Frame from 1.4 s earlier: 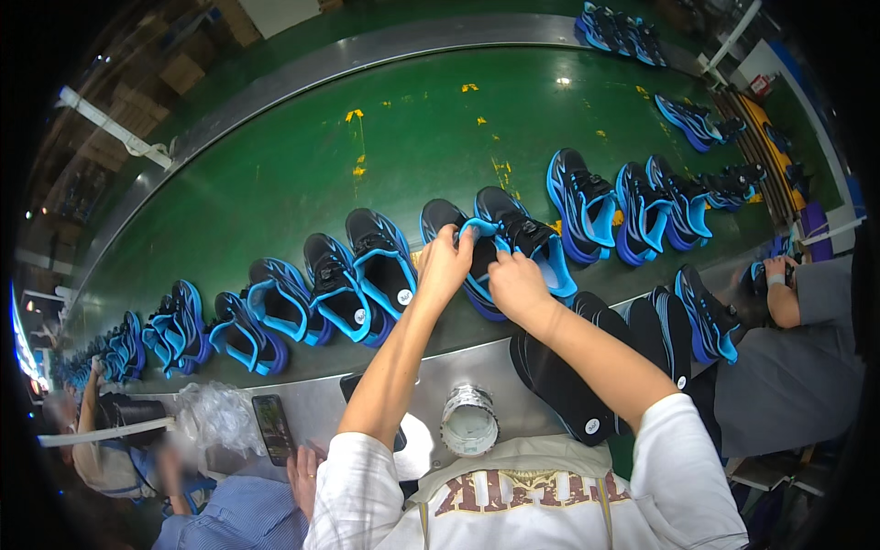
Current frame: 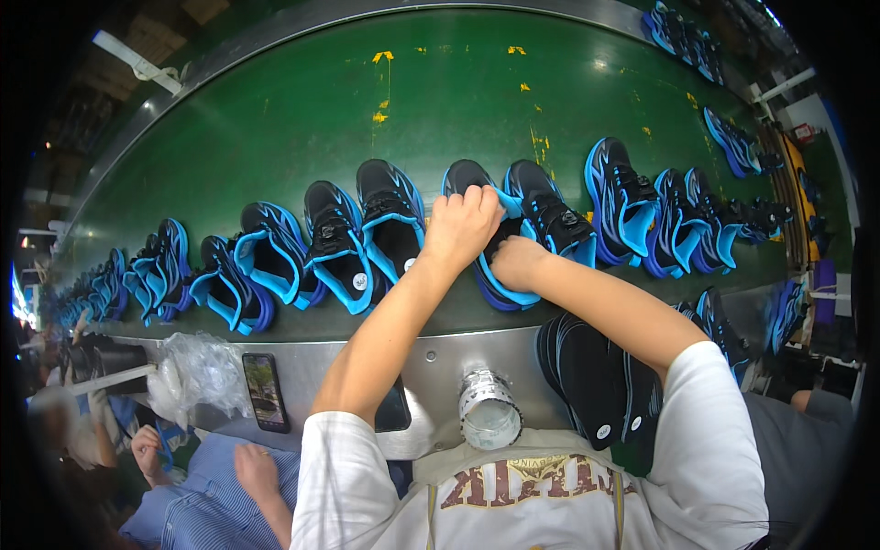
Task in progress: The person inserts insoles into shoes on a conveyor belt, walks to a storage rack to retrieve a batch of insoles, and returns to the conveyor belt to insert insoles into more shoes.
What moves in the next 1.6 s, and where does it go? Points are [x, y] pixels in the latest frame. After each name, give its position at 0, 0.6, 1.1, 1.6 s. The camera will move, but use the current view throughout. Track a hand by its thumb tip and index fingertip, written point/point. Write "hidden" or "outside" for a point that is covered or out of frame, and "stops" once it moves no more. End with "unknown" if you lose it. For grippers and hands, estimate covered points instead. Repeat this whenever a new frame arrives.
black insole with white sticker: [495, 245] [511, 272] stops
left hand: [492, 216]/[483, 196] [490, 254]/[490, 249] [489, 249]/[496, 246] [575, 251]/[550, 245]
right hand: [503, 281]/[510, 275] [520, 341]/[521, 322] [570, 346]/[581, 309] [646, 411]/[663, 397]

